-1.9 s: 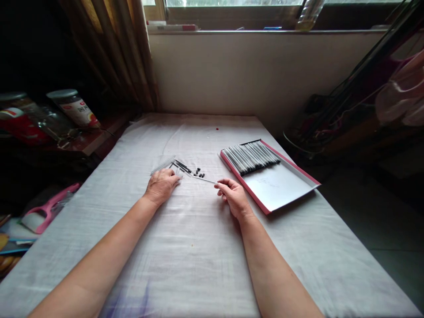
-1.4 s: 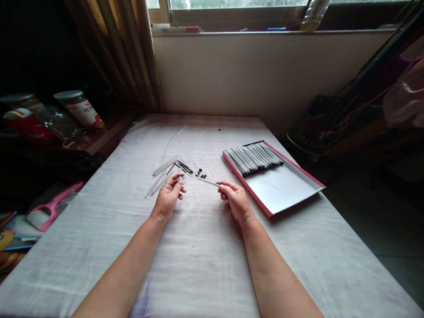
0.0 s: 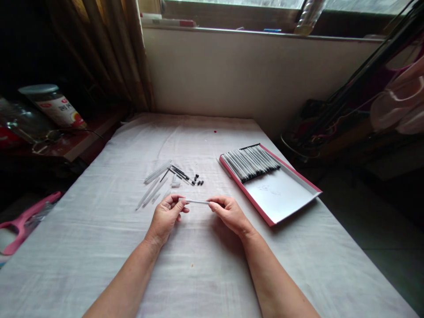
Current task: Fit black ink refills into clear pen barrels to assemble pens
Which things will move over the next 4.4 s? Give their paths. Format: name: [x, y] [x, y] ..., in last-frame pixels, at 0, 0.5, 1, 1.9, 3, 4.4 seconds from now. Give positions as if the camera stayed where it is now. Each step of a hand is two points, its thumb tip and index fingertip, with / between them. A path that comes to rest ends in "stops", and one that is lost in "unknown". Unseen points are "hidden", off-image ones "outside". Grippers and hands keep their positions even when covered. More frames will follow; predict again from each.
clear pen with black refill: [199, 202] [252, 152] [250, 158] hidden hidden hidden
clear pen barrel: [152, 195] [152, 195] [152, 195] [152, 195] hidden [180, 204]
black ink refill: hidden hidden hidden hidden [180, 183] [211, 194]
clear pen cap: [185, 201] [241, 144] hidden hidden hidden hidden
left hand: [189, 199]/[184, 198] [185, 195]/[183, 189] [187, 196]/[186, 193] [120, 187]/[130, 188] [167, 193]/[164, 181] [173, 205]/[172, 200]
right hand: [208, 203]/[205, 203] [257, 158]/[256, 158] [255, 162]/[253, 161] [174, 165]/[168, 163] [190, 185]/[188, 184] [230, 187]/[228, 186]

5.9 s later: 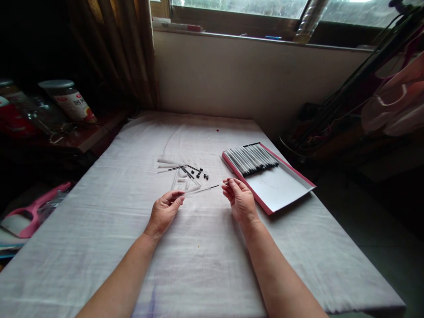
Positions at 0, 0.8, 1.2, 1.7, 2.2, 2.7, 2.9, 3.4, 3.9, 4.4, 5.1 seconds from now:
clear pen barrel: [190, 193] [187, 189] [193, 192] [198, 193] [198, 195] [200, 197] [199, 197] [198, 197] [199, 197] [199, 198] [200, 193]
small black end plug: [207, 177] [207, 176] [212, 187] [212, 191] [211, 193] [213, 197] [212, 196] [212, 196] [213, 195] [213, 196] [216, 191]
left hand: [185, 196]/[185, 193] [183, 196]/[184, 193] [185, 199]/[187, 195] [188, 201]/[191, 197] [189, 202]/[192, 198] [190, 202]/[193, 199] [190, 202]/[193, 199] [189, 202]/[192, 199] [189, 203]/[192, 199] [189, 202]/[192, 199] [186, 198]/[185, 196]
right hand: [229, 178]/[229, 179] [208, 178]/[206, 176] [212, 187]/[211, 187] [212, 191]/[209, 188] [212, 193]/[208, 192] [214, 191]/[211, 201] [213, 195]/[210, 196] [213, 195]/[211, 198] [214, 195]/[212, 196] [212, 198]/[210, 195] [216, 192]/[216, 194]

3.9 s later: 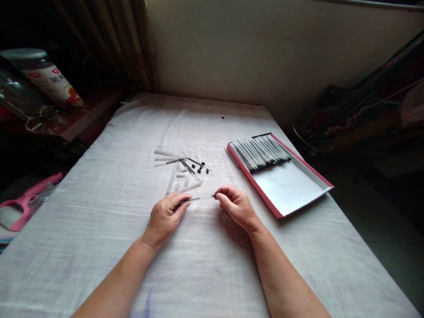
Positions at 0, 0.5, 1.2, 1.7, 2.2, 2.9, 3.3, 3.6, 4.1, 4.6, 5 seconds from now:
clear pen barrel: [199, 198] [199, 199] [200, 193] [198, 194] [199, 198] [214, 186] [215, 188] [213, 189] [209, 191] [205, 195] [204, 197]
clear pen cap: hidden hidden hidden hidden hidden [178, 179] [189, 190] [188, 190] [187, 192] [189, 194] [191, 198]
left hand: [188, 203]/[191, 198] [188, 203]/[192, 199] [184, 198]/[184, 194] [182, 197]/[182, 195] [186, 200]/[185, 196] [180, 182]/[180, 180] [187, 194]/[186, 188] [187, 191]/[184, 183] [185, 189]/[178, 188] [193, 195]/[192, 192] [194, 197]/[191, 195]
right hand: [216, 196]/[214, 196] [214, 199]/[212, 195] [219, 193]/[218, 194] [217, 194]/[215, 193] [211, 199]/[209, 195] [226, 189]/[223, 186] [229, 190]/[225, 187] [228, 189]/[224, 188] [225, 192]/[221, 190] [215, 200]/[210, 198] [214, 199]/[207, 199]

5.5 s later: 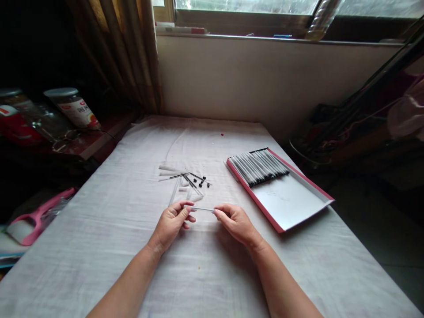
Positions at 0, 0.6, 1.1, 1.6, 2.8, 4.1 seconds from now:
clear pen barrel: [205, 210] [270, 157] [263, 161] hidden hidden hidden
clear pen barrel: [193, 201] [193, 201] [193, 201] [193, 201] [188, 200] [201, 203]
black ink refill: [197, 176] [197, 176] [197, 176] [197, 176] [218, 189] [205, 204]
left hand: [195, 206]/[194, 204] [193, 205]/[193, 200] [193, 205]/[193, 202] [191, 204]/[192, 201] [181, 204]/[182, 201] [191, 212]/[194, 206]
right hand: [214, 211]/[210, 215] [272, 161]/[273, 161] [267, 164]/[265, 165] [213, 182]/[212, 182] [236, 188]/[235, 187] [219, 196]/[215, 195]

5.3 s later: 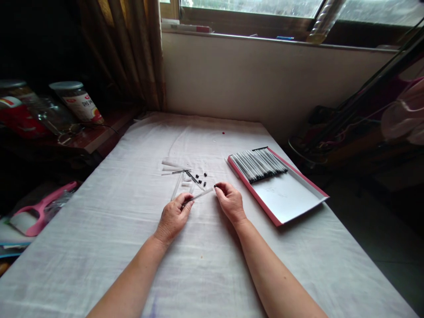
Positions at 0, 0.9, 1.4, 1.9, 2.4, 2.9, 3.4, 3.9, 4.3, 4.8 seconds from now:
clear pen barrel: [201, 193] [206, 198] [206, 199] [207, 200] [207, 201] [206, 201] [206, 201] [206, 200] [205, 197] [205, 202]
small black end plug: [215, 188] [219, 195] [218, 198] [220, 199] [220, 201] [219, 200] [218, 199] [218, 199] [222, 194] hidden
left hand: [192, 202]/[194, 198] [194, 205]/[197, 200] [195, 205]/[200, 200] [195, 205]/[200, 200] [195, 206]/[200, 202] [194, 205]/[199, 201] [194, 205]/[199, 200] [194, 205]/[199, 201] [190, 200]/[190, 206] [194, 204]/[193, 202]
right hand: [216, 188]/[214, 186] [220, 197]/[217, 193] [219, 198]/[216, 198] [221, 197]/[217, 197] [220, 197]/[223, 210] [220, 198]/[219, 205] [220, 198]/[217, 203] [219, 200]/[216, 199] [224, 195]/[222, 194] [217, 203]/[215, 198]

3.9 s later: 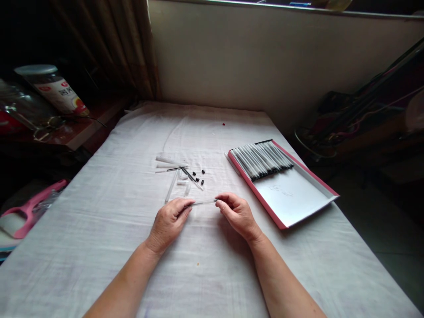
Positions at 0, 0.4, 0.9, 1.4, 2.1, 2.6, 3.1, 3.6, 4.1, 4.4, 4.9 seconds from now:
clear pen barrel: [203, 202] [201, 199] [202, 205] [208, 202] [212, 196] [210, 200] [209, 205] [207, 208] [206, 206] [218, 193] [278, 152]
clear pen cap: [187, 190] [187, 190] [187, 190] [185, 189] [186, 192] [186, 195] [198, 203] [199, 206] [198, 204] [207, 187] hidden
left hand: [190, 208]/[195, 203] [185, 203]/[185, 208] [189, 207]/[189, 204] [190, 190]/[187, 189] [189, 191]/[189, 188] [189, 192]/[183, 192] [199, 203]/[196, 200] [201, 206]/[196, 205] [199, 203]/[195, 202] [194, 197]/[191, 192] [194, 198]/[192, 193]
right hand: [217, 202]/[214, 201] [222, 198]/[220, 196] [215, 205]/[213, 200] [216, 206]/[214, 208] [220, 201]/[216, 199] [218, 204]/[213, 205] [214, 209]/[210, 208] [211, 211]/[207, 211] [212, 211]/[206, 211] [225, 200]/[219, 198] [281, 155]/[281, 155]

